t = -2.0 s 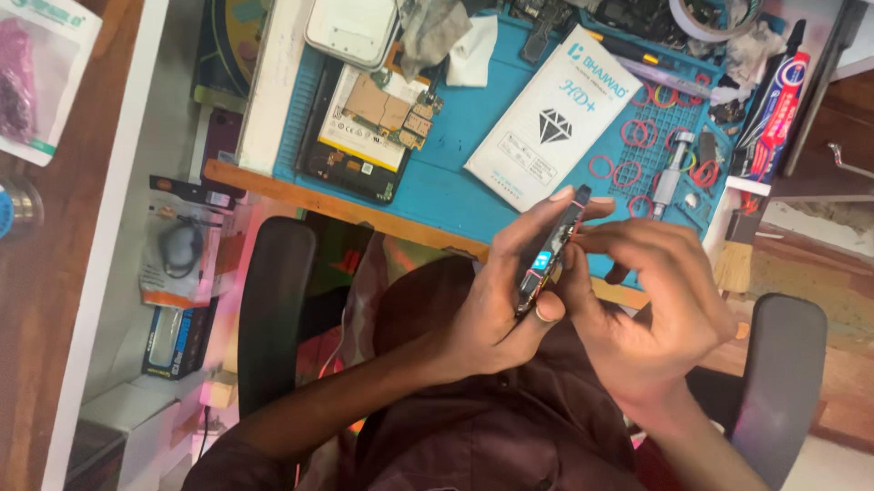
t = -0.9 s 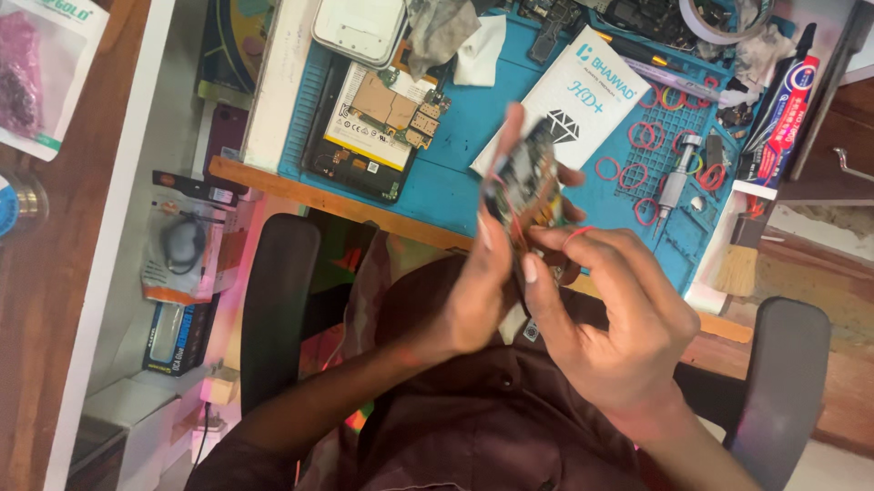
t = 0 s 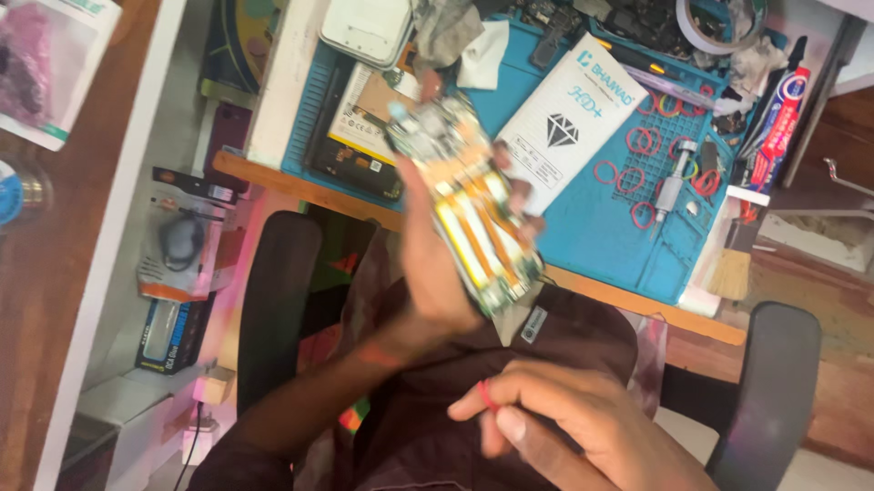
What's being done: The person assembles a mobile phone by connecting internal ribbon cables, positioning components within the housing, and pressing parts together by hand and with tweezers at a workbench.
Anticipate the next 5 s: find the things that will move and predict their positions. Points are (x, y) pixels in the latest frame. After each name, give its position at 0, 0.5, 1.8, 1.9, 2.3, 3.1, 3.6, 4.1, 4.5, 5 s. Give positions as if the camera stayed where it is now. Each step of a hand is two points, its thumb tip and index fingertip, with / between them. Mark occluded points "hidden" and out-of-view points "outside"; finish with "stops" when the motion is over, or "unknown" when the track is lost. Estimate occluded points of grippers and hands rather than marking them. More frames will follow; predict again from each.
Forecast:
opened smartphone with orange ribbon cables: (464, 205) (478, 198) (557, 225) (553, 224) (561, 226) (589, 223) (558, 275) (621, 224) (654, 218) (660, 209)
red rubber band: (486, 396) (641, 196) hidden hidden hidden hidden hidden hidden hidden hidden
white charging cable: hidden hidden (313, 381) (313, 381) (327, 356) (353, 311) (480, 332) (492, 358) stops
left hand: (387, 165)/(469, 130) (487, 199)/(522, 124) (208, 299)/(232, 315) (251, 297)/(262, 305) (350, 346)/(344, 319) (352, 327)/(345, 324) outside (461, 278)/(442, 311) (435, 306)/(417, 269) (454, 272)/(393, 220)
right hand: (503, 419)/(474, 416) (648, 193)/(669, 183) (561, 337)/(545, 242) (563, 340)/(546, 243) (564, 333)/(549, 246) (573, 337)/(566, 233) (570, 388)/(533, 279) (604, 341)/(575, 260) (635, 317)/(636, 189) (641, 280)/(637, 213)

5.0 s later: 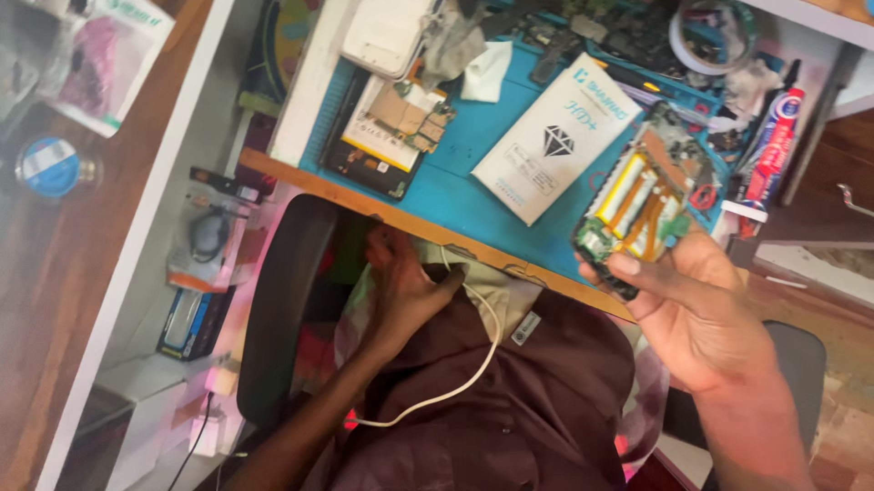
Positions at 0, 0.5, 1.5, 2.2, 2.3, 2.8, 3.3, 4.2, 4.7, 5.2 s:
opened smartphone with orange ribbon cables: (646, 199) (645, 205) (662, 197) (667, 201) (668, 200) (687, 202) (698, 200) (659, 210) (739, 242) (733, 177)
white charging cable: (489, 357) (490, 371) (533, 301) (542, 300) (537, 295) (548, 302) (564, 289) (516, 320) (462, 285) hidden
left hand: (460, 270)/(404, 219) (455, 313)/(466, 296) (575, 287)/(577, 275) (576, 303)/(564, 302) (581, 306)/(560, 288) (575, 306)/(574, 287) (569, 304)/(560, 312) (552, 308)/(574, 263) (564, 315)/(579, 275) (584, 272)/(576, 241)
right hand: (628, 264)/(626, 205) (608, 271)/(631, 187) (611, 268)/(654, 193) (601, 279)/(663, 182) (609, 272)/(670, 185) (618, 268)/(682, 185) (601, 273)/(688, 192) (614, 270)/(658, 202) (872, 319)/(765, 199) (713, 266)/outside

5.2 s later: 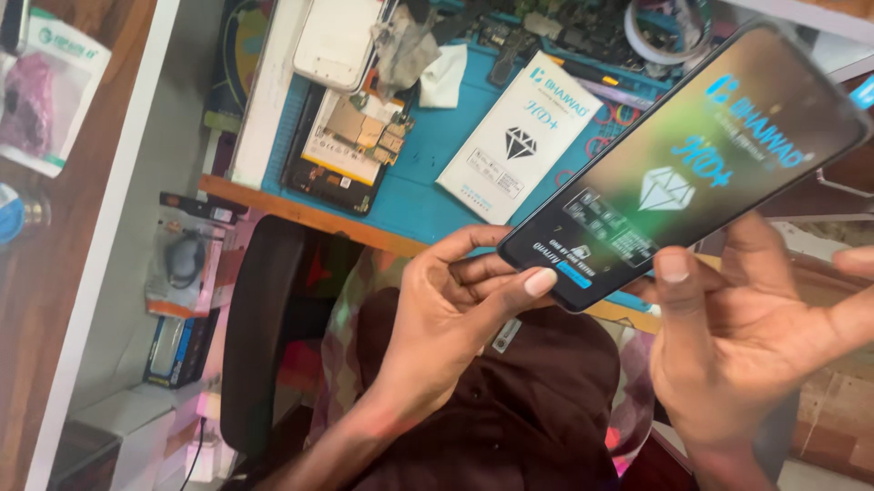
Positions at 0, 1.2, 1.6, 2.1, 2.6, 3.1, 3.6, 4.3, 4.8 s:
opened smartphone with orange ribbon cables: (683, 169) (690, 187) (681, 194) (677, 197) (673, 194) (681, 206) (660, 187) (674, 236) (656, 195)
white charging cable: hidden hidden hidden hidden hidden hidden (550, 289) (539, 253) (542, 264)
left hand: (537, 280)/(530, 246) (576, 321)/(578, 284) (576, 333)/(577, 286) (562, 327)/(562, 285) (569, 331)/(573, 285) (563, 329)/(567, 284) (554, 304)/(552, 266) (540, 288)/(557, 205) (562, 282)/(564, 213)
right hand: (672, 264)/(852, 243) (614, 277)/(723, 146) (636, 302)/(739, 135) (622, 325)/(778, 132) (621, 305)/(727, 135) (615, 313)/(742, 141) (623, 311)/(729, 125) (650, 258)/(649, 137) (605, 267)/(628, 174)

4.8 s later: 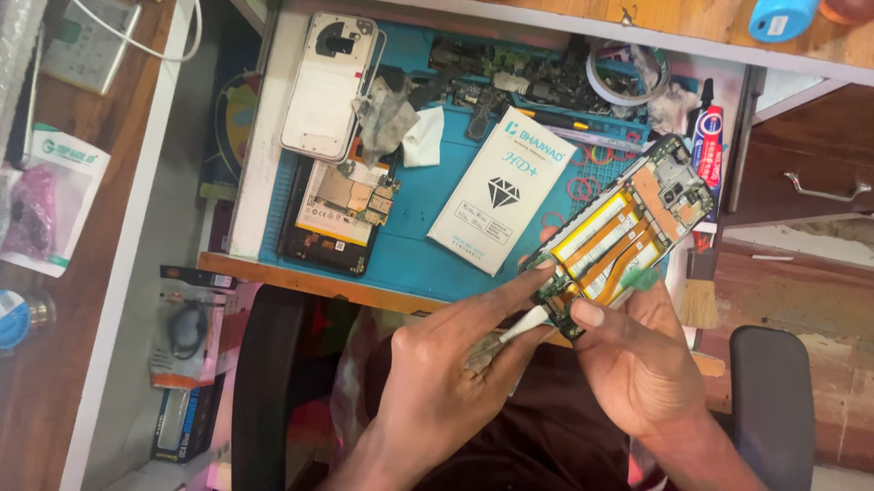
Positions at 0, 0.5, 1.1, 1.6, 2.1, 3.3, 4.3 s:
opened smartphone with orange ribbon cables: (621, 237) (629, 230) (637, 236) (658, 241) (743, 209) (528, 212) (499, 218)
white charging cable: (513, 330) (497, 333) (505, 341) (505, 357) (383, 381) (296, 388) hidden
white Bhaiwad screen box: (501, 191) (501, 191) (501, 191) (501, 191) (501, 191) (472, 188) (492, 196)
left hand: (544, 329)/(537, 268) (532, 324)/(516, 269) (538, 324)/(537, 307) (555, 335)/(554, 320) (370, 394)/(384, 378) (456, 219)/(438, 172) (499, 233)/(462, 167)
right hand: (583, 309)/(596, 217) (568, 305)/(603, 216) (574, 301)/(617, 228) (596, 311)/(640, 221) (691, 272)/(752, 186) (519, 233)/(532, 185) (532, 218)/(543, 178)

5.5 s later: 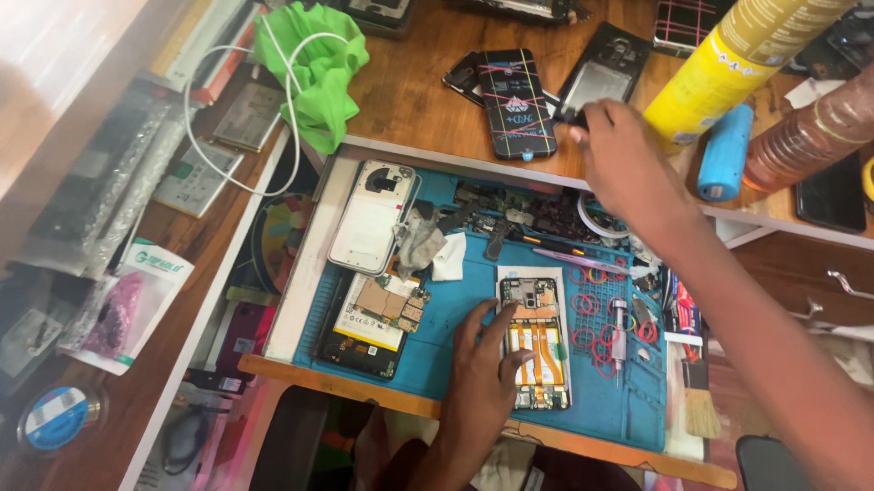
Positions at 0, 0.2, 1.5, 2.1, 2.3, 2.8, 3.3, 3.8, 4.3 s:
black phone midframe with silver plate: (601, 79) (604, 100) (599, 250) (545, 324) (550, 329) (551, 330) (576, 318) (608, 310) (609, 312)
left hand: (529, 351)/(513, 304) (529, 350)/(514, 304) (535, 312)/(537, 284) (483, 293)/(540, 278) (493, 299)/(551, 287) (509, 311)/(543, 308) (523, 321)/(533, 310) (471, 278)/(471, 265) (461, 273)/(468, 262)
right hand: (579, 134)/(590, 116) (571, 183)/(593, 141) (631, 309)/(619, 293) (619, 385)/(605, 342) (605, 380)/(598, 341) (601, 378)/(593, 346) (633, 364)/(624, 333) (634, 377)/(609, 345) (637, 377)/(605, 346)

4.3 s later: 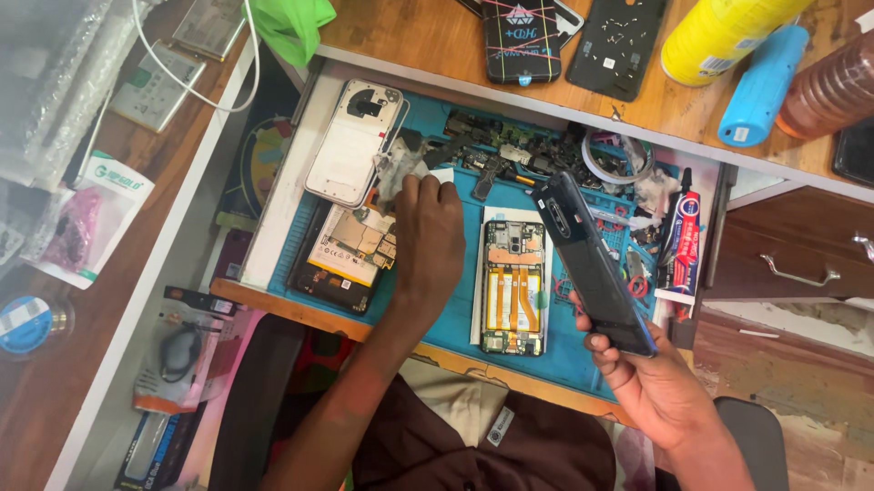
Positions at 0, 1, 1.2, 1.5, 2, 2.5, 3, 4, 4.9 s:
black phone midframe with silver plate: (595, 265) (599, 241) (600, 240) (603, 254) (614, 242) (515, 280) (555, 255) (513, 290) (465, 293)
right hand: (615, 333)/(589, 300) (635, 313)/(653, 268) (640, 313)/(657, 268) (643, 319)/(657, 279) (674, 314)/(678, 272) (583, 343)/(564, 321) (601, 322)/(605, 291) (570, 347)/(568, 316) (650, 84)/(657, 59)

